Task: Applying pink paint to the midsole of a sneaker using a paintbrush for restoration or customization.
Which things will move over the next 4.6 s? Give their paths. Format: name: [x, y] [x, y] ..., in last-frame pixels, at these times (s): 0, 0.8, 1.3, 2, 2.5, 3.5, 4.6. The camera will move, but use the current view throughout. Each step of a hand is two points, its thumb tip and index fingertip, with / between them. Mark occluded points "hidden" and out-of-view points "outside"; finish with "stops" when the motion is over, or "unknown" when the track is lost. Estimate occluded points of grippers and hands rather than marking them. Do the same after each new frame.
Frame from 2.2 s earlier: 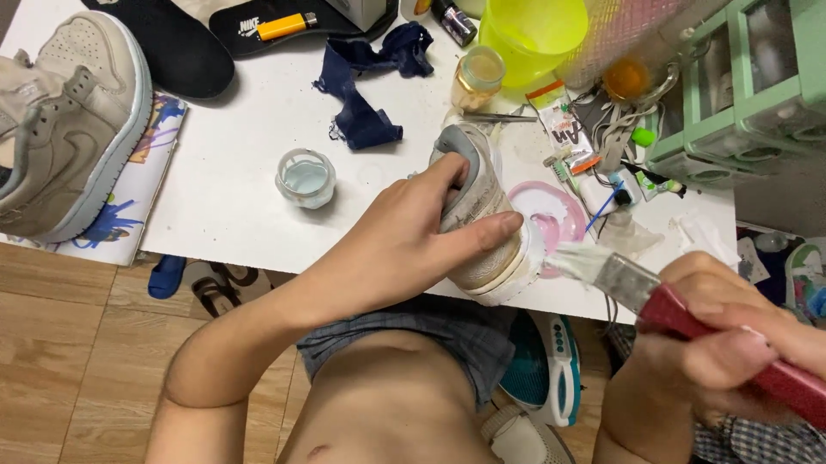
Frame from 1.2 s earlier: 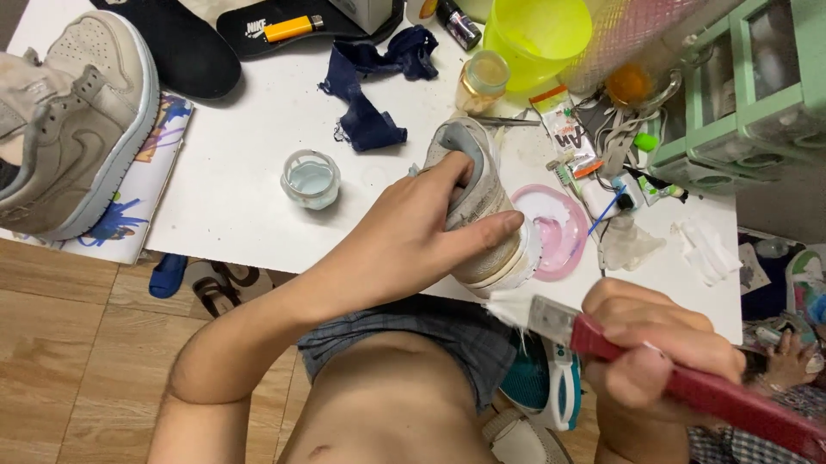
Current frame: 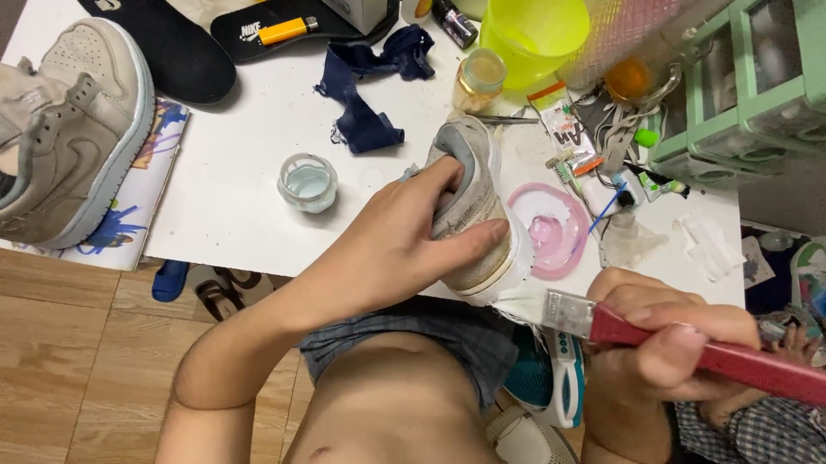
red-handled paintbrush: [671, 345] [595, 392] [513, 404] [630, 370] [630, 368] [629, 367] [548, 400]
right hand: [687, 304]/[667, 311] [632, 398]/[602, 387] [520, 401]/[525, 394] [633, 399]/[611, 380] [626, 356]/[624, 338] [662, 382]/[648, 351] [553, 393]/[545, 375]

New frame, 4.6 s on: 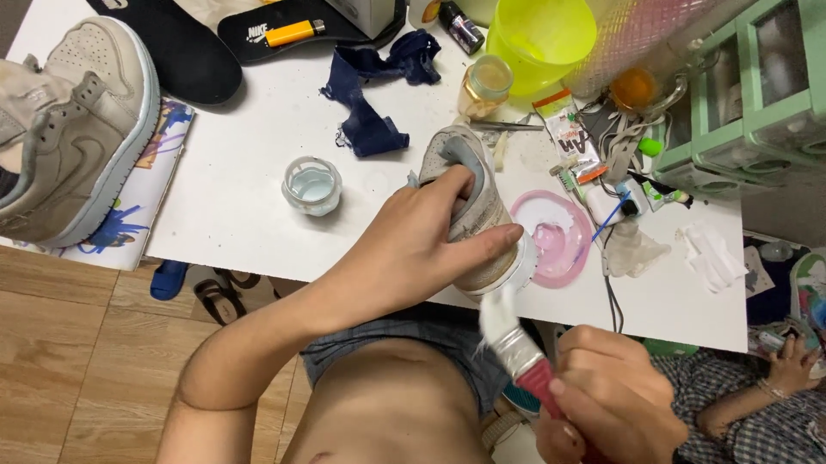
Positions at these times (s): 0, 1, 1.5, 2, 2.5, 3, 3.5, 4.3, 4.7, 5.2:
grey sneaker with white midsole: [478, 213] [477, 213] [471, 207] [474, 207] [475, 206] [473, 209] [475, 207] [469, 204] [472, 205] [454, 192]
red-handled paintbrush: [558, 410] [650, 356] [566, 400] [491, 403] [535, 411] [610, 367] [641, 376] [572, 366] [655, 347] [723, 340]
left hand: [516, 235]/[459, 226] [515, 230]/[456, 223] [512, 222]/[454, 217] [515, 224]/[459, 217] [517, 223]/[459, 218] [517, 235]/[458, 225] [520, 240]/[461, 228] [517, 238]/[461, 226] [509, 245]/[458, 230] [412, 305]/[403, 285]
right hand: [562, 403]/[554, 384] [667, 338]/[655, 341] [565, 399]/[565, 386] [475, 403]/[483, 376] [547, 404]/[540, 391] [626, 367]/[609, 358] [665, 378]/[653, 355] [584, 363]/[576, 352] [659, 317]/[648, 321] [757, 329]/[732, 329]

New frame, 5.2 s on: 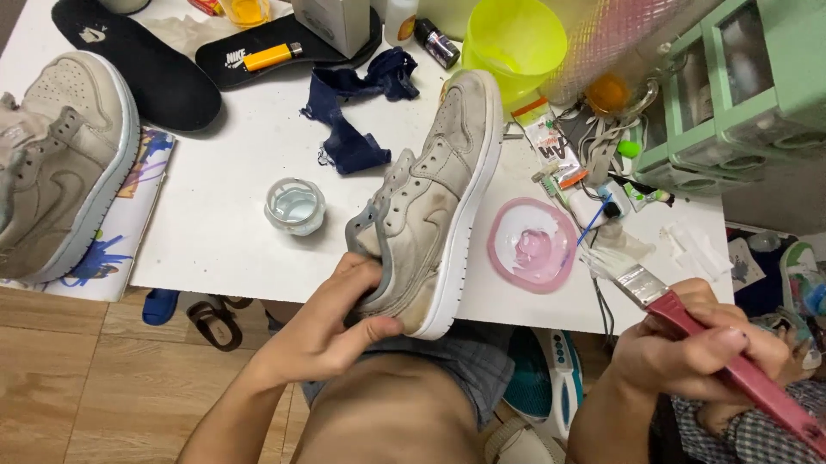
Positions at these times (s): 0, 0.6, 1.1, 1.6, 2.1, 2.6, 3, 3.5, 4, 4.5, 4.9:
grey sneaker with white midsole: [432, 206] [438, 195] [395, 265] [404, 258] [411, 254] [412, 250] [412, 249] [411, 245] [412, 273] stops
red-handled paintbrush: [703, 339] [686, 322] [655, 305] [648, 301] [614, 271] [568, 243] [551, 242] [604, 251] [605, 293] [567, 316] [579, 303]
left hand: [396, 320]/[387, 301] [369, 302]/[368, 306] [302, 343]/[339, 343] [398, 334]/[374, 264] [393, 281]/[393, 245] [403, 282]/[393, 250] [404, 278]/[392, 253] [394, 272]/[386, 255] [385, 267]/[361, 278] [390, 271]/[363, 281] [391, 272]/[364, 280]
right hand: [734, 326]/[712, 327] [708, 300]/[695, 305] [681, 289]/[677, 294] [670, 285]/[660, 290] [608, 251]/[610, 259] [549, 227]/[551, 234] [536, 228]/[540, 235] [593, 227]/[595, 236] [595, 290]/[598, 282] [547, 303]/[562, 303] [558, 296]/[565, 285]

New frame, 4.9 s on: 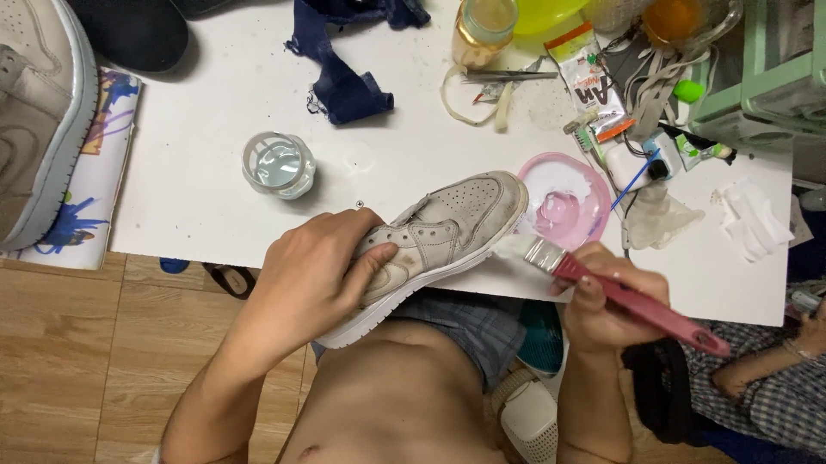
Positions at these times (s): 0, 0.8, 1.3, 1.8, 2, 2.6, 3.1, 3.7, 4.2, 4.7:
red-handled paintbrush: [612, 291] [611, 284] [618, 292] [609, 282] [552, 316] [571, 305] [630, 272] [651, 234] [597, 195] [608, 189]
right hand: [587, 281]/[596, 268] [589, 273]/[578, 276] [588, 286]/[594, 279] [588, 275]/[602, 267] [540, 308]/[547, 302] [556, 293]/[569, 291] [610, 260]/[627, 254] [634, 215]/[651, 219] [570, 184]/[583, 186] [584, 176]/[594, 182]

